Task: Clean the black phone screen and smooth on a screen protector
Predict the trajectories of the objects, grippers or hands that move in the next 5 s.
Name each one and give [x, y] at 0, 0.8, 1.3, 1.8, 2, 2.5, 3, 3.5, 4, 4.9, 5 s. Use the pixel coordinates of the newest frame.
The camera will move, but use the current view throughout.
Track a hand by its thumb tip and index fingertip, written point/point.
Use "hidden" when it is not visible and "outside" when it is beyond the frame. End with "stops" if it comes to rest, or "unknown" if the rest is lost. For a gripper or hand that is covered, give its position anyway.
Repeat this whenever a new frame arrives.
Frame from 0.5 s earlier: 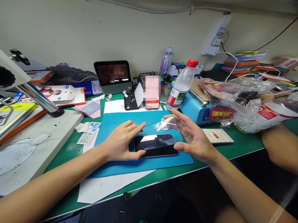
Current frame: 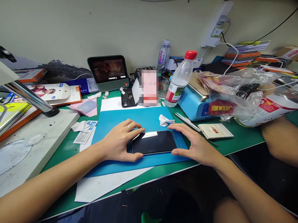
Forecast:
left hand: [143, 155]/[147, 131] [143, 157]/[146, 132] [142, 155]/[146, 134] [143, 156]/[146, 134] [143, 155]/[146, 133] [143, 156]/[145, 133] [142, 155]/[147, 128] [142, 155]/[147, 131] [143, 155]/[148, 132] [142, 156]/[142, 135] [142, 156]/[141, 135]
right hand: [171, 151]/[166, 127] [169, 151]/[165, 129] [170, 156]/[164, 131] [169, 155]/[163, 130] [169, 155]/[163, 130] [168, 155]/[164, 129] [170, 151]/[164, 127] [174, 137]/[165, 127] [173, 137]/[165, 128] [164, 121]/[161, 122] [169, 123]/[165, 125]

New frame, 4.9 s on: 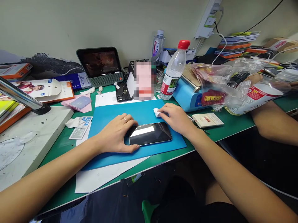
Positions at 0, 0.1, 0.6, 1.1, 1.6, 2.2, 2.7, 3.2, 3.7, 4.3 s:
white cleaning wipe: [158, 113] [160, 113] [159, 129] [130, 134] [162, 130] [130, 134] [161, 132] [143, 133] [138, 135] [140, 130]
left hand: [139, 146]/[138, 127] [139, 146]/[138, 127] [139, 146]/[137, 127] [138, 144]/[138, 128] [139, 146]/[137, 127] [137, 143]/[141, 121] [140, 152]/[141, 125] [135, 132]/[141, 125] stops
right hand: [159, 112]/[156, 114] [164, 114]/[160, 116] [163, 130]/[159, 136] [133, 137]/[133, 144] [168, 131]/[163, 133] [131, 138]/[130, 141] [164, 147]/[161, 136] [145, 152]/[145, 133] [127, 168]/[126, 142] [130, 158]/[129, 139]

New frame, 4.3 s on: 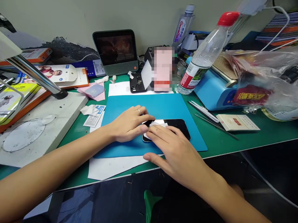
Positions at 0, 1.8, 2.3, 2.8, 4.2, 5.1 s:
white cleaning wipe: [156, 127] hidden hidden [158, 133] [154, 132] [163, 129]
left hand: [150, 128]/[156, 121] [147, 139]/[154, 120] [146, 138]/[153, 121] [149, 137]/[152, 124] [147, 124]/[151, 123] [151, 137]/[162, 124]

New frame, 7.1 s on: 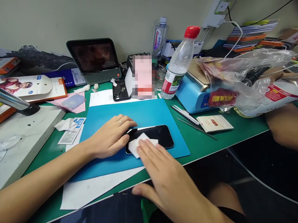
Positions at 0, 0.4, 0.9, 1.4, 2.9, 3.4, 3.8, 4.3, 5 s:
white cleaning wipe: [141, 144] [157, 128] [135, 153] [161, 150] [144, 145] [141, 149] [137, 143] [149, 141] [154, 141]
left hand: [130, 134]/[136, 129] [131, 135]/[136, 131] [128, 135]/[134, 132] [137, 158]/[140, 133] [133, 171]/[143, 130] [134, 171]/[143, 129] [133, 171]/[141, 122] [134, 171]/[143, 125] [134, 165]/[141, 120]
right hand: [130, 192]/[136, 148] [142, 163]/[151, 129] [121, 201]/[128, 156] [146, 187]/[153, 150] [143, 175]/[137, 151] [145, 168]/[134, 152] [134, 169]/[128, 148] [145, 171]/[144, 142] [147, 175]/[148, 142]

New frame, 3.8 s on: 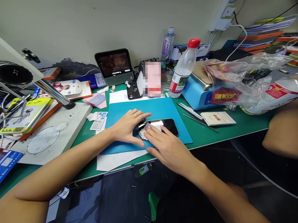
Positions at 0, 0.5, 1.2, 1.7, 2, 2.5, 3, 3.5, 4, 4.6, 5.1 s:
white cleaning wipe: [150, 130] [159, 129] [163, 130] [147, 124] [155, 133] [152, 122] [166, 134] [147, 123] [166, 122] [154, 136] [172, 128]
left hand: [147, 147]/[152, 115] [148, 148]/[154, 117] [148, 143]/[153, 114] [149, 143]/[154, 113] [150, 144]/[154, 119] [148, 136]/[153, 112] [149, 135]/[154, 114] [146, 131]/[154, 114] [149, 132]/[153, 115] [147, 129]/[153, 116] [149, 147]/[155, 118]
right hand: [148, 148]/[143, 134] [156, 150]/[155, 130] [157, 153]/[158, 131] [136, 151]/[141, 124] [150, 164]/[150, 137] [140, 146]/[147, 122] [163, 159]/[162, 134] [129, 150]/[140, 123] [160, 141]/[161, 122] [158, 148]/[151, 140] [177, 127]/[172, 129]

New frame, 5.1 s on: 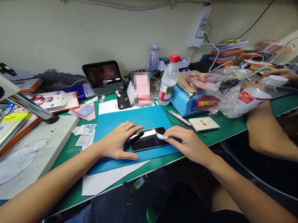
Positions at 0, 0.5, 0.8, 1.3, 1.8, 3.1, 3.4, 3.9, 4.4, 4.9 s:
clear glass screen protector: [149, 139] [149, 139] [149, 139] [149, 139] [149, 139] [149, 139] [149, 139] [143, 140] [141, 138] [140, 124]
white cleaning wipe: [162, 136] [150, 117] stops
left hand: [139, 160]/[145, 127] [136, 149]/[137, 127] [136, 147]/[134, 130] [136, 147]/[134, 130] [135, 146]/[134, 130] [134, 147]/[134, 128] [136, 148]/[135, 129] [136, 147]/[136, 127] [137, 147]/[136, 122] [139, 144]/[136, 116]
right hand: [166, 135]/[162, 138] [140, 129]/[135, 129] [133, 132]/[131, 133] [130, 132]/[131, 134] [128, 134]/[131, 134] [129, 137]/[131, 134] [130, 136]/[130, 134] [130, 136]/[131, 133] [131, 149]/[128, 132] [137, 130]/[125, 104]

